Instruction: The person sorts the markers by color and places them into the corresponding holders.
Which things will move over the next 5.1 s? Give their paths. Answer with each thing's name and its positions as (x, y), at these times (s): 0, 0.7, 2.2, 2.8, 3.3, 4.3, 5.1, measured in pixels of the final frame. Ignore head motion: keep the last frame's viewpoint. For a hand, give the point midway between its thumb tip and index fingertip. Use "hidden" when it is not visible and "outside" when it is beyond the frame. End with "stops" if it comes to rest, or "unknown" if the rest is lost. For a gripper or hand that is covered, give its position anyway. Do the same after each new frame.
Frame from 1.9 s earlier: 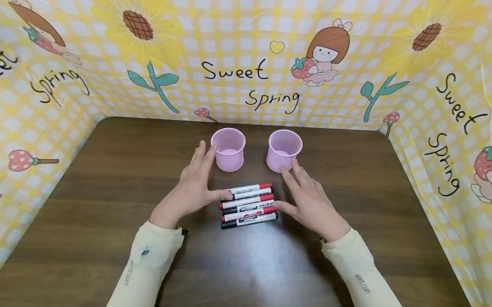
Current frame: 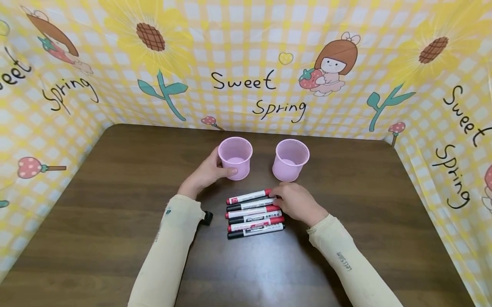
black-capped marker: (253, 204) (256, 201) (269, 183) (255, 148) (236, 142) (228, 149) (227, 149)
right hand: (265, 199) (267, 198) (265, 170) (249, 135) (227, 129) (217, 141) (215, 139)

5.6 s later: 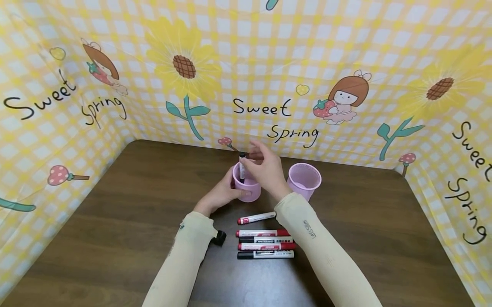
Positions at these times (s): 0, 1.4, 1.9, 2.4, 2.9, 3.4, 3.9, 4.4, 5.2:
black-capped marker: (266, 240) (266, 240) (266, 238) (267, 235) (268, 235) (272, 225) (285, 217) (281, 180) (256, 156)
right hand: (237, 150) (271, 231) (275, 233) (278, 231) (279, 232) (280, 225) (284, 211) (275, 172) (251, 146)

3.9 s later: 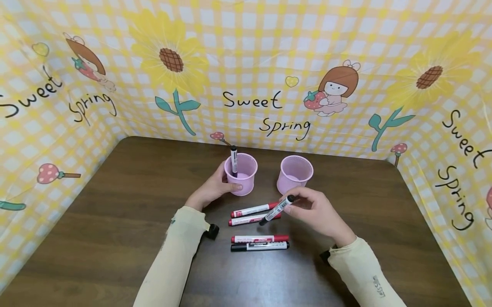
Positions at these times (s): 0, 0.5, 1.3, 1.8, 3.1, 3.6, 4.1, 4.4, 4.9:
black-capped marker: (277, 210) (272, 174) (248, 150) (245, 153) (241, 162) stops
right hand: (275, 204) (265, 165) (241, 140) (237, 143) (232, 153) (232, 153) (232, 151) (232, 149) (244, 145)

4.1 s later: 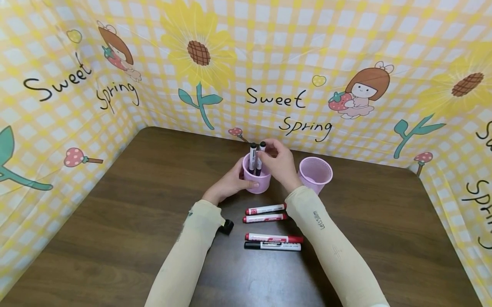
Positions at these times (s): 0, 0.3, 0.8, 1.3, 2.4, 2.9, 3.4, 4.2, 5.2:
black-capped marker: (274, 246) (274, 246) (274, 246) (274, 246) (276, 244) (276, 246) (272, 251) (280, 235) (283, 164)
right hand: (251, 148) (252, 146) (265, 143) (284, 170) (284, 243) (285, 246) (282, 248) (280, 228) (278, 156)

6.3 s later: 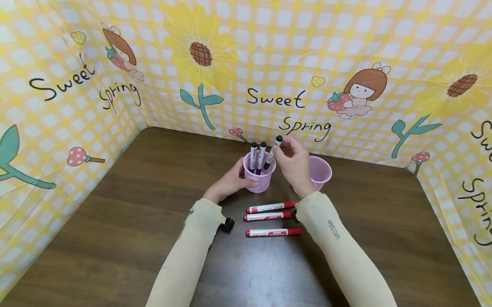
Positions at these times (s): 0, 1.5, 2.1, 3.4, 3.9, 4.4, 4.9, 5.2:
right hand: (266, 145) (259, 153) (259, 154) (267, 149) (272, 154) (299, 158) (312, 166) (309, 170)

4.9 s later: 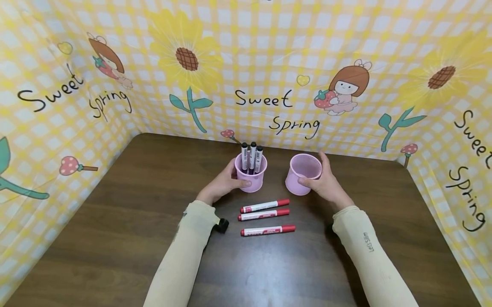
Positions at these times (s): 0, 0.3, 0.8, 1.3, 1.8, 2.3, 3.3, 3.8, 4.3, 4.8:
left hand: (239, 168) (239, 169) (239, 168) (240, 168) (230, 168) (224, 194) (242, 204) (241, 205) (240, 197) (245, 192)
right hand: (302, 163) (299, 167) (294, 170) stops

